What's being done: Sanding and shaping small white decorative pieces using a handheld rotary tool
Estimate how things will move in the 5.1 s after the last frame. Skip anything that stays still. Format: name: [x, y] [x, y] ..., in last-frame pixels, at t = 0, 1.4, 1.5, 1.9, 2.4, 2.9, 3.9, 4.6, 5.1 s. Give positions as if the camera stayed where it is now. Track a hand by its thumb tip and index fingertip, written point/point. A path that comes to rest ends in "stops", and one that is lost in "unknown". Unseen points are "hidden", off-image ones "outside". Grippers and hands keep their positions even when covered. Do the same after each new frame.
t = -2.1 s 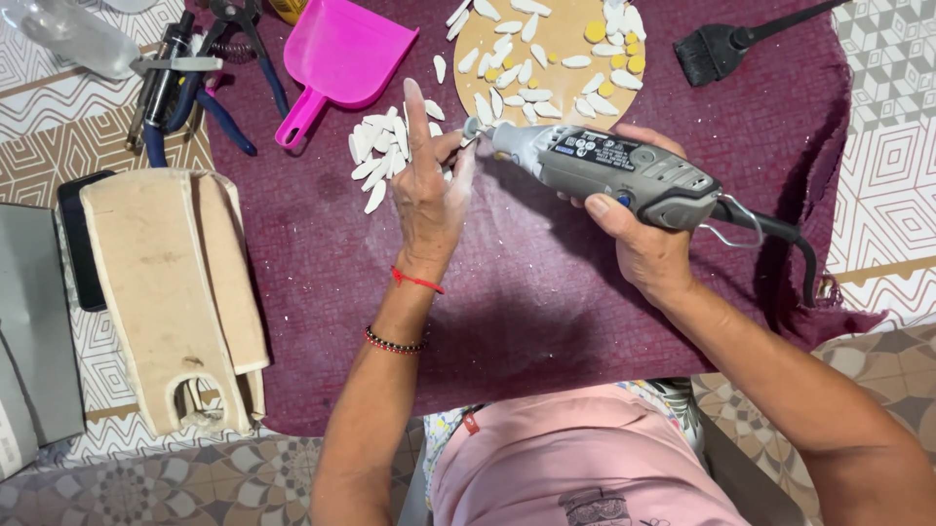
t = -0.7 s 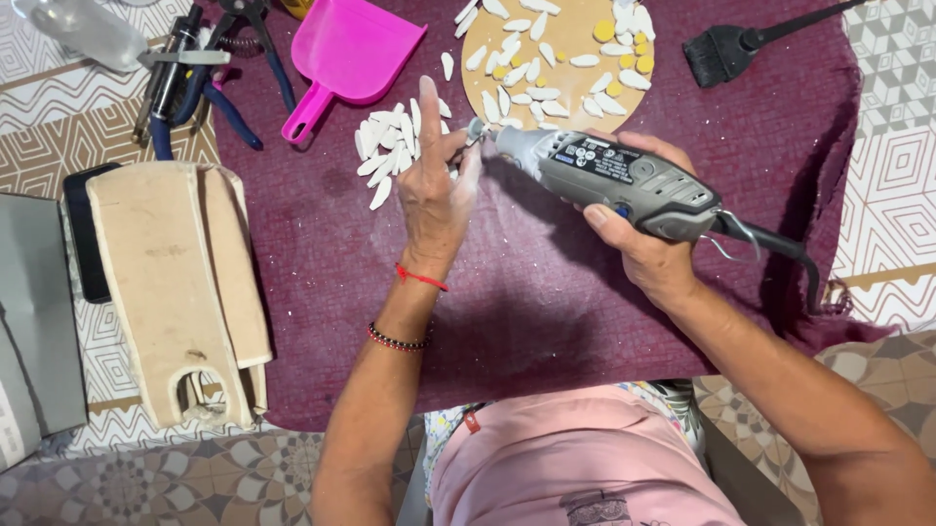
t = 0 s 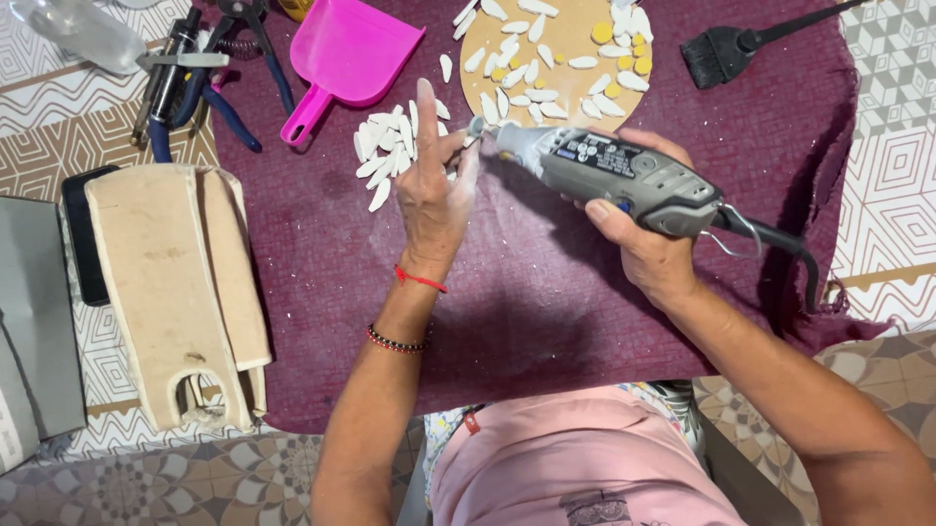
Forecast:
grey corded rotary tool: [610, 172] [621, 163] [621, 164] [626, 156] [620, 165] [620, 164] [650, 146] [641, 159] [640, 158]
white petal-shaped piece: [469, 143] [473, 138] [473, 137] [476, 133] [473, 136] [471, 137] [457, 125] [476, 128] [482, 140]
left hand: [471, 140]/[459, 132] [476, 139]/[462, 142] [473, 140]/[461, 144] [475, 140]/[461, 145] [476, 138]/[460, 144] [476, 139]/[460, 143] [454, 127]/[448, 112] [467, 134]/[468, 126] [476, 139]/[475, 129]
right hand: [591, 210]/[630, 136] [604, 196]/[639, 126] [603, 199]/[639, 128] [609, 187]/[647, 121] [593, 193]/[640, 117] [589, 192]/[638, 113] [637, 166]/[677, 101] [631, 189]/[658, 122] [629, 188]/[657, 120]

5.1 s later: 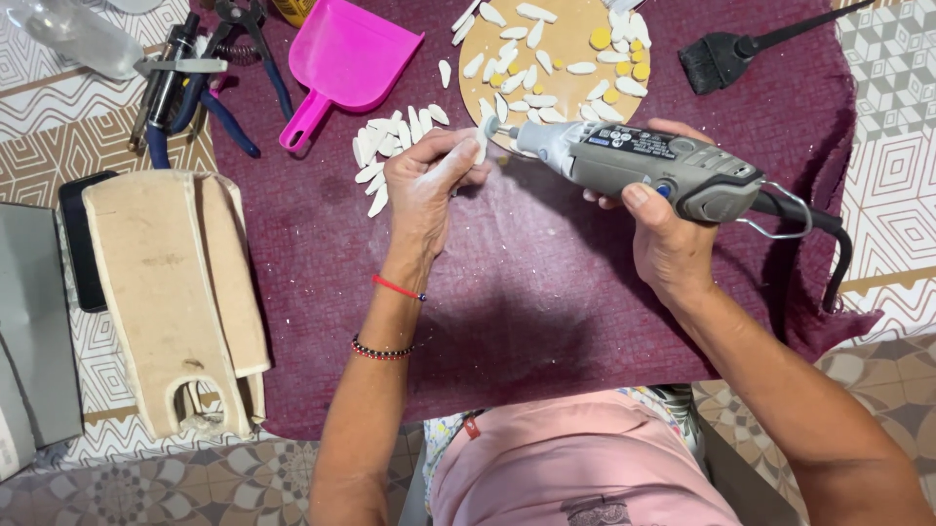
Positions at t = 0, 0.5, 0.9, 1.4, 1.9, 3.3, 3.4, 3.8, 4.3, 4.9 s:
grey corded rotary tool: [639, 164] [645, 153] [645, 154] [642, 155] [641, 156] [630, 164] [629, 163] [629, 164] [634, 162] [653, 151]
left hand: [475, 144]/[475, 134] [483, 151]/[482, 138] [479, 148]/[480, 136] [476, 148]/[477, 136] [476, 148]/[477, 136] [472, 144]/[471, 138] [470, 146]/[472, 139] [470, 143]/[471, 138] [469, 142]/[461, 125] [470, 146]/[444, 128]
right hand: [629, 194]/[656, 126] [640, 179]/[668, 114] [640, 177]/[666, 113] [635, 179]/[661, 118] [635, 180]/[661, 117] [622, 187]/[646, 124] [622, 189]/[645, 126] [620, 188]/[641, 126] [627, 187]/[649, 124] [650, 167]/[672, 113]

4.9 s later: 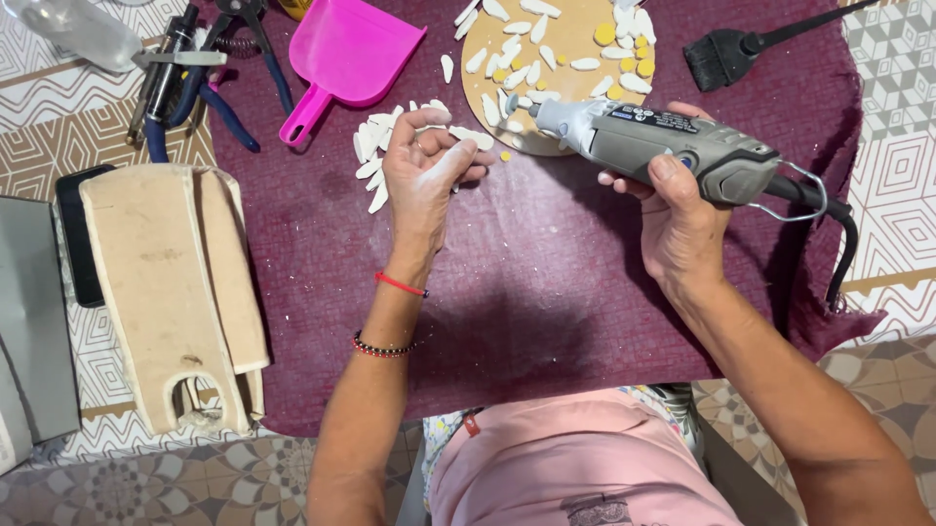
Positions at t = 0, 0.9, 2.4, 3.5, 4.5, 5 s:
grey corded rotary tool: [658, 148] [706, 116] [588, 169] [584, 169] [581, 172] [592, 163]
white petal-shaped piece: [472, 137] [474, 123] [449, 132] stops
left hand: [473, 141]/[447, 123] [467, 134]/[460, 130] [452, 138]/[403, 103] [452, 143]/[396, 96] stops
right hand: [656, 164]/[677, 110] [794, 137]/[736, 99] [568, 210]/[626, 139] [562, 210]/[612, 138] [554, 212]/[607, 140] [576, 198]/[626, 125]

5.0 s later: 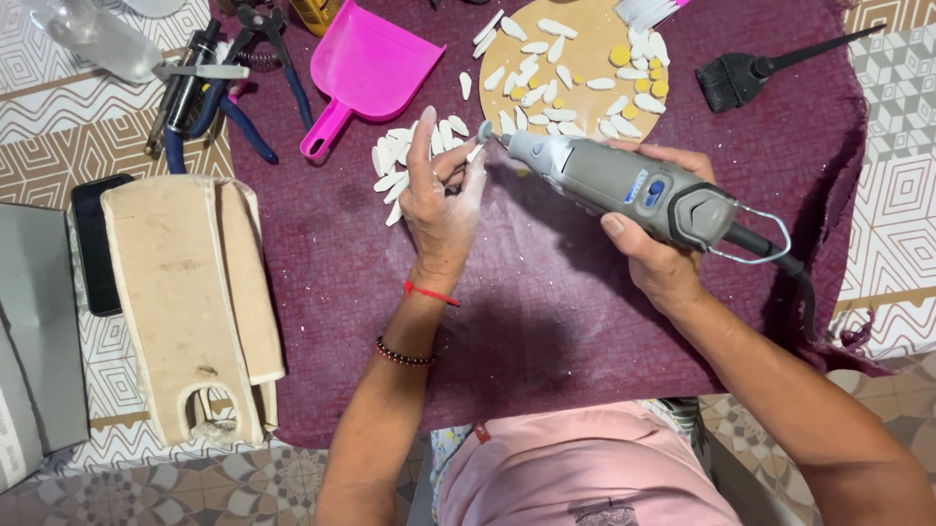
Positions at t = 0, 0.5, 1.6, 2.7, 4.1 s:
grey corded rotary tool: [620, 183] [619, 181] [626, 178] [642, 161] [628, 171]
left hand: [475, 157]/[422, 111] [475, 156]/[420, 113] [473, 157]/[413, 113] [483, 158]/[432, 111] [486, 152]/[478, 147]
right hand: [605, 217]/[652, 147] [609, 213]/[653, 144] [617, 209]/[658, 138] [630, 193]/[672, 127] [620, 200]/[658, 132]

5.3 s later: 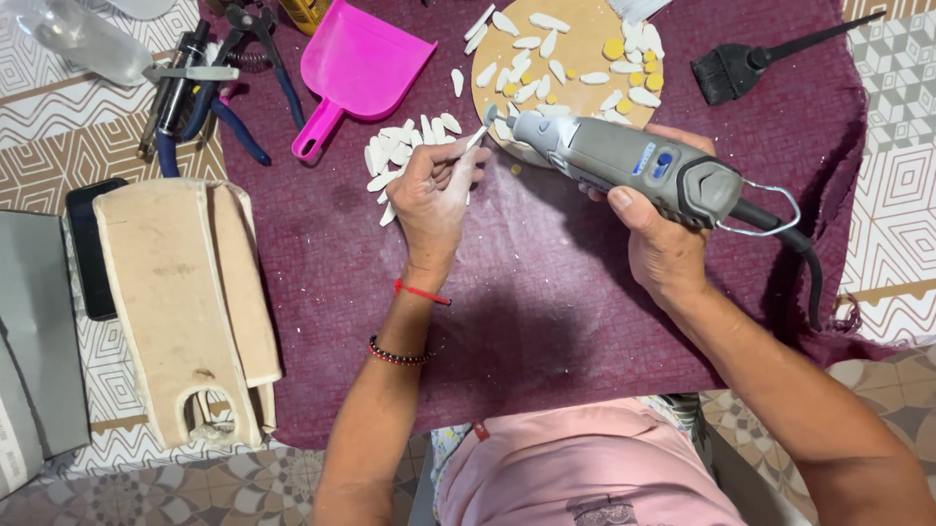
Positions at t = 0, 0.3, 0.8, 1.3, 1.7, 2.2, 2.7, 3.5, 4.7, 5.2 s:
grey corded rotary tool: [626, 161] [629, 156] [628, 156] [630, 158] [632, 158] [642, 146] [635, 150] [628, 155] [654, 148] [650, 148]
left hand: [475, 150]/[468, 147] [473, 149]/[465, 144] [473, 150]/[465, 145] [473, 150]/[465, 146] [473, 150]/[465, 146] [464, 145]/[457, 132] [461, 142]/[456, 133] [458, 142]/[452, 133] [454, 147]/[447, 149] [476, 158]/[469, 122]
right hand: [612, 189]/[658, 124] [616, 179]/[660, 117] [616, 186]/[658, 125] [618, 185]/[664, 125] [616, 179]/[663, 121] [635, 160]/[667, 123] [623, 166]/[652, 128] [618, 172]/[645, 135] [679, 162]/[677, 124] [670, 166]/[660, 130]

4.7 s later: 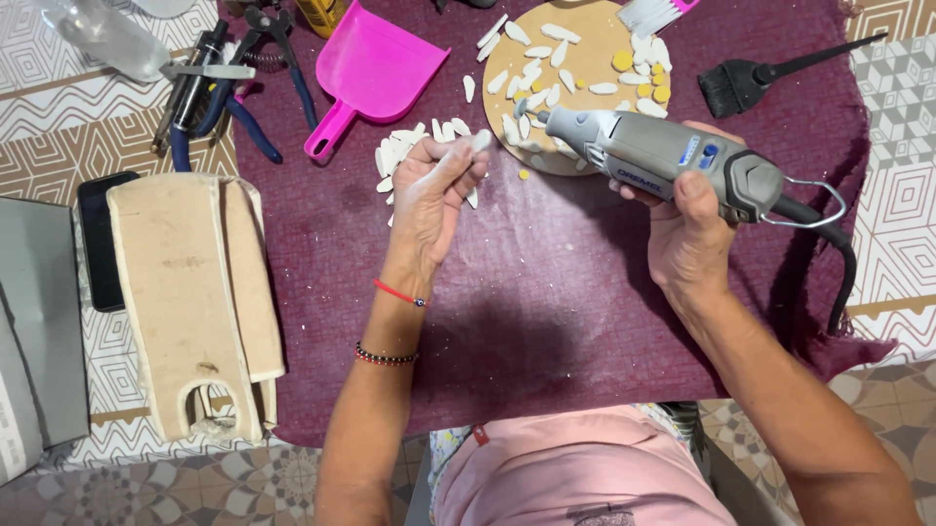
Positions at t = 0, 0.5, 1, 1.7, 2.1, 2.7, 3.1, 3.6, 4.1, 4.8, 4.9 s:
grey corded rotary tool: [663, 156] [658, 156] [646, 163] [654, 158] [635, 167] [630, 172] stops
white petal-shaped piece: [478, 143] [480, 149] [487, 150] [478, 153] [499, 166] [500, 166] [497, 166] [495, 163] [494, 161] stops
left hand: [466, 150]/[458, 152] [487, 161]/[482, 126] [484, 167]/[475, 125] [483, 155]/[472, 120] [490, 166]/[479, 152] [489, 165]/[480, 153] [487, 164]/[478, 154] [484, 162]/[476, 153] [482, 160]/[473, 152] [475, 156]/[467, 150] [476, 155]/[467, 151]
right hand: [687, 170]/[686, 134] [678, 174]/[668, 139] [667, 181]/[653, 140] [675, 177]/[667, 131] [651, 187]/[645, 139] [644, 195]/[664, 133] stops

